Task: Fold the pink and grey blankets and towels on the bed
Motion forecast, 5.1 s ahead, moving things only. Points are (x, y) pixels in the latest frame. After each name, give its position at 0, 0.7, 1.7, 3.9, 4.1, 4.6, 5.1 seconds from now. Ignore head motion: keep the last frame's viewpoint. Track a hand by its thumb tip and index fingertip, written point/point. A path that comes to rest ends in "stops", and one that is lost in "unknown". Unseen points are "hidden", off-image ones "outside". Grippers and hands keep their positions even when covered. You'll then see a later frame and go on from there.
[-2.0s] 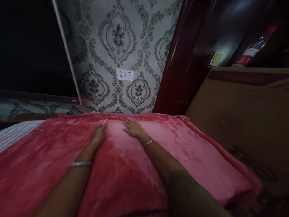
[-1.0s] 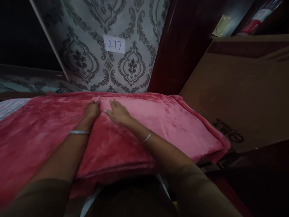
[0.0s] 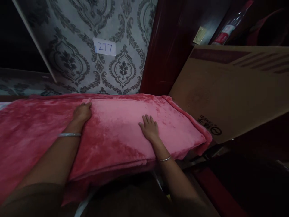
left hand: (90, 108)/(91, 102) (90, 108)/(91, 103) (91, 109)/(90, 102) (86, 108)/(90, 104) (86, 109)/(90, 104) (89, 104)/(90, 102) (110, 130)/(108, 119)
right hand: (140, 123)/(143, 116) (86, 174)/(84, 152) (84, 129)/(85, 116) (140, 104)/(143, 100) (117, 106)/(118, 99) (110, 117)/(111, 110) (111, 117)/(111, 110)

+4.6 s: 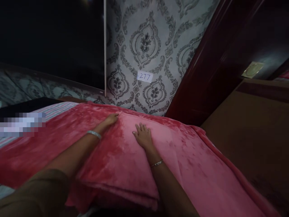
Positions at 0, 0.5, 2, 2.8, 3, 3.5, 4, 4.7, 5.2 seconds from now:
left hand: (121, 115)/(122, 114) (130, 145)/(132, 134) (123, 116)/(120, 113) (105, 165)/(108, 147) (104, 155)/(107, 145) (119, 108)/(124, 109) (112, 113)/(119, 112) (106, 112)/(115, 113) (110, 111)/(115, 113)
right hand: (134, 131)/(136, 125) (134, 132)/(136, 125) (135, 132)/(136, 125) (136, 132)/(137, 126) (137, 130)/(138, 125) (101, 153)/(101, 139) (153, 135)/(155, 129) (122, 129)/(121, 122) (168, 133)/(171, 130)

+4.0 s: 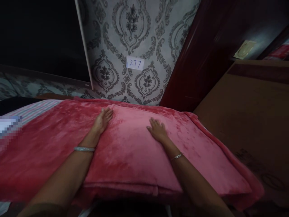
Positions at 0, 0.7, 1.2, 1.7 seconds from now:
left hand: (102, 108)/(110, 107) (95, 108)/(105, 108) (99, 107)/(106, 108) (118, 112)/(115, 105)
right hand: (148, 127)/(150, 120) (116, 124)/(114, 117) (163, 122)/(166, 119) (126, 159)/(127, 142)

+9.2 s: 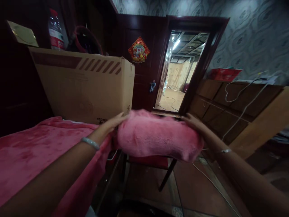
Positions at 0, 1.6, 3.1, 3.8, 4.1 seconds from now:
folded pink fleece blanket: hidden (159, 143) (137, 164) hidden hidden

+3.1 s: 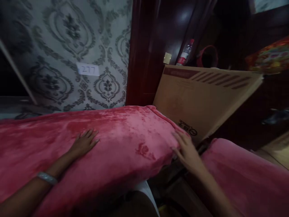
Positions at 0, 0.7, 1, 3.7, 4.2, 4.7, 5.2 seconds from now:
right hand: (172, 146)/(171, 132) (117, 141)/(116, 134) (117, 142)/(116, 134) (116, 140)/(115, 134) (121, 124)/(121, 118) (135, 112)/(136, 110) (146, 108)/(147, 107)

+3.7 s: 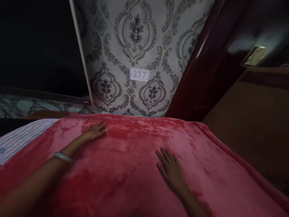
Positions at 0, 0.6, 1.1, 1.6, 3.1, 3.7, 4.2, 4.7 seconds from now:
left hand: (107, 128)/(105, 123) (146, 136)/(142, 128) (144, 135)/(141, 127) (139, 137)/(138, 128) (134, 126)/(130, 122) (156, 129)/(152, 123) unknown
right hand: (158, 163)/(155, 152) (164, 141)/(163, 132) (180, 127)/(180, 123) (195, 123)/(195, 121) (169, 124)/(167, 120) (167, 131)/(166, 126) stops

